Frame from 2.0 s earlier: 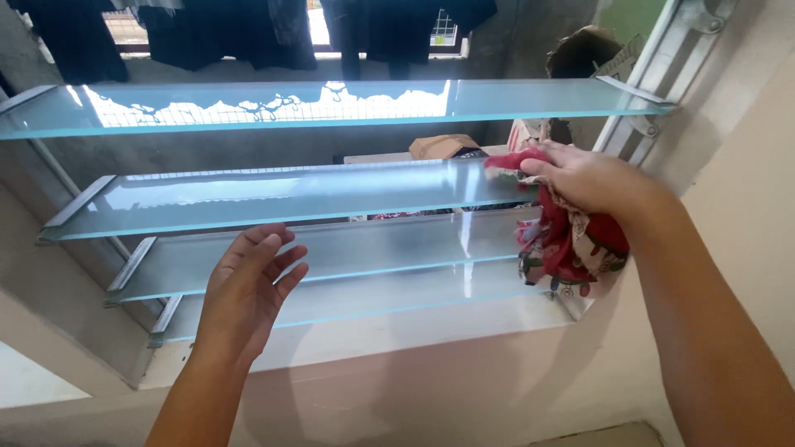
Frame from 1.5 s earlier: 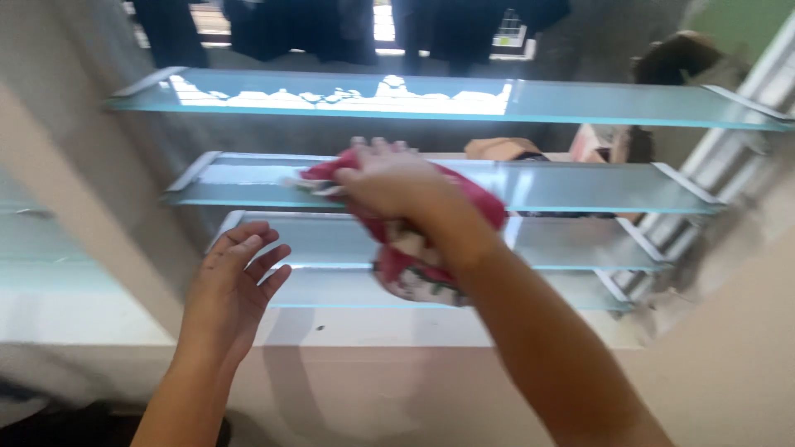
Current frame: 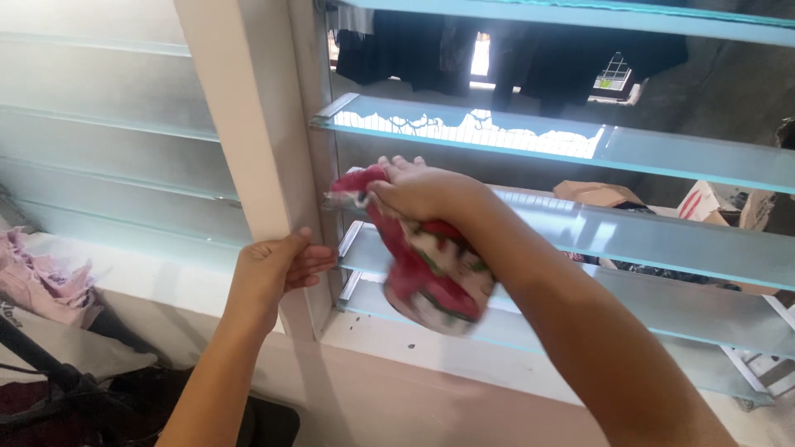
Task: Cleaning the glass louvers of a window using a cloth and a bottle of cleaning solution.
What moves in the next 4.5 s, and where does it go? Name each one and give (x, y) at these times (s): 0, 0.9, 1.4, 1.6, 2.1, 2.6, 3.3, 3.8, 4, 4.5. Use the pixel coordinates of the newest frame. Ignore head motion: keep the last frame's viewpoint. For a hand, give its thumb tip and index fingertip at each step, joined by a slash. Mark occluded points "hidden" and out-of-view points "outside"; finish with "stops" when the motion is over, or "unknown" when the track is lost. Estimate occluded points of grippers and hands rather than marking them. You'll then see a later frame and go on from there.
red patterned cloth: (429, 261) (379, 249) (378, 242) (406, 252) (656, 294) (782, 320) (522, 261) (376, 255) (385, 268) (344, 338)
left hand: (306, 231)/(321, 252) (301, 231)/(319, 253) (311, 229)/(325, 249) (311, 228)/(330, 244) (429, 235)/(444, 244) (473, 243)/(486, 250) (373, 258)/(392, 266) (305, 274)/(326, 280) (311, 277)/(331, 279) (290, 322)/(297, 327)
right hand: (372, 183)/(383, 161) (340, 208)/(342, 195) (348, 167)/(369, 149) (372, 175)/(383, 155) (628, 211)/(604, 204) (764, 229)/(747, 213) (493, 219)/(487, 206) (331, 194)/(343, 197) (327, 207)/(339, 186) (392, 303)/(363, 296)

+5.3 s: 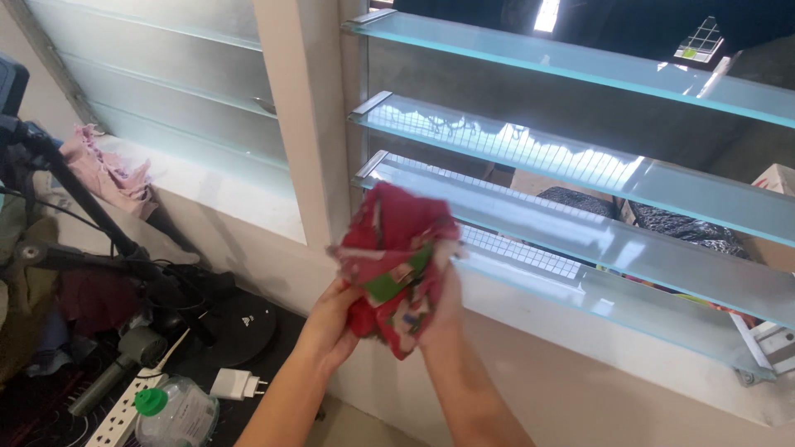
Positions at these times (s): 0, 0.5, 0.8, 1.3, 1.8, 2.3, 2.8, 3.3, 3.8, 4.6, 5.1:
red patterned cloth: (395, 263) (395, 267) (510, 177) (466, 11) outside (472, 35) (491, 33) (433, 39) (422, 36) (438, 64) (576, 82)
left hand: (360, 283)/(363, 274) (346, 234)/(378, 228) (330, 148)/(343, 147) (311, 20)/(331, 42) (305, 14)/(330, 51) (410, 62)/outside (388, 19)/outside (329, 10)/outside outside outside outside
right hand: (443, 240)/(419, 234) (437, 261)/(418, 250) (548, 215)/(551, 190) (424, 9)/(429, 21) outside outside (569, 14)/outside (387, 23)/(393, 17) outside/(380, 31) (369, 33)/(371, 47) (494, 33)/(497, 29)

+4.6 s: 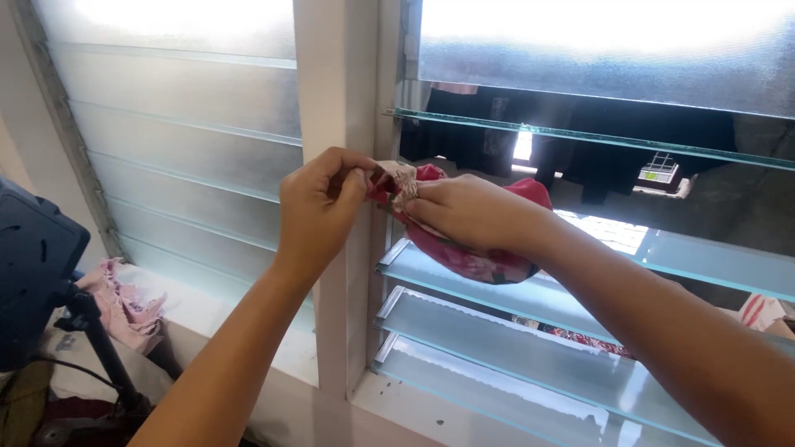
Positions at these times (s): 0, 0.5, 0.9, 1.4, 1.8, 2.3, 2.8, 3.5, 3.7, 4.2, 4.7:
red patterned cloth: (462, 230) (574, 241) (511, 226) (667, 254) (489, 221) (590, 235) (462, 203) (773, 273) (560, 216) outside (460, 243)
left hand: (357, 170)/(370, 168) (361, 174)/(373, 175) (368, 182)/(380, 180) (374, 189)/(386, 186) (383, 192)/(395, 190) (392, 198)/(402, 195) (402, 195)/(412, 190) (441, 205)/(453, 200) (435, 204)/(442, 194) (411, 203)/(412, 188) (377, 197)/(385, 178)
right hand: (406, 207)/(404, 211) (505, 209)/(503, 198) (447, 189)/(447, 177) (578, 245)/(576, 215) (417, 199)/(428, 186) (521, 223)/(520, 205) (411, 172)/(413, 176) (695, 226)/(715, 251) (494, 204)/(502, 221) outside (412, 221)/(413, 214)

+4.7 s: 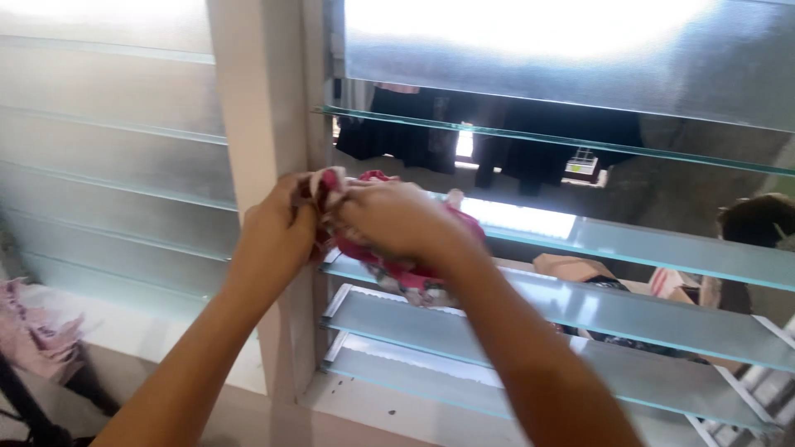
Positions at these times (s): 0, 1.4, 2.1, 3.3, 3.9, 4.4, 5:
red patterned cloth: (397, 242) (436, 236) (676, 266) (744, 285) (793, 298) outside (605, 264)
left hand: (304, 199)/(313, 178) (318, 204)/(304, 164) (474, 237)/(474, 209) (512, 258)/(514, 219) (507, 269)/(508, 216) (509, 276)/(508, 220) (514, 264)/(478, 199)
right hand: (347, 223)/(348, 215) (401, 202)/(392, 200) (654, 219)/(652, 235) (719, 213)/(731, 262) (747, 223)/(762, 230) (771, 241)/(786, 259) (562, 221)/(558, 230)

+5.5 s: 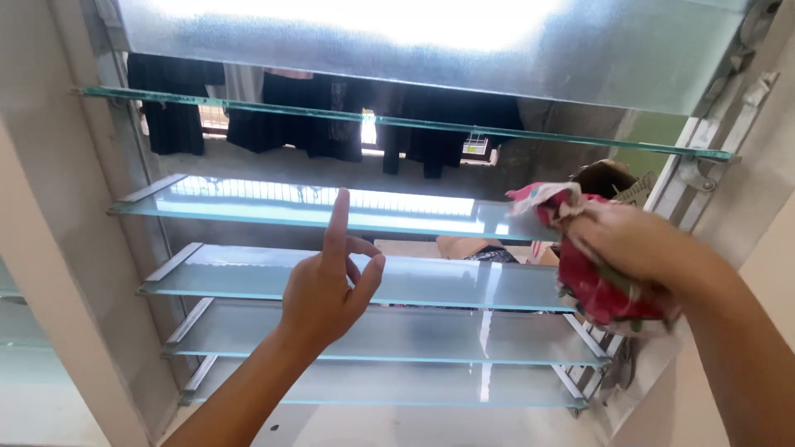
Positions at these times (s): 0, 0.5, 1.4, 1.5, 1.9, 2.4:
red patterned cloth: (602, 267) (560, 259) (294, 231) (251, 232) (292, 236) (613, 261)
left hand: (381, 266)/(343, 203) (291, 258)/(220, 195) (104, 297)/outside (112, 295)/outside (195, 281)/(112, 218) (323, 291)/(261, 225)
right hand: (565, 222)/(573, 222) (525, 203)/(537, 215) (223, 191)/(250, 202) (199, 218)/(201, 212) (218, 227)/(220, 216) (589, 212)/(608, 230)

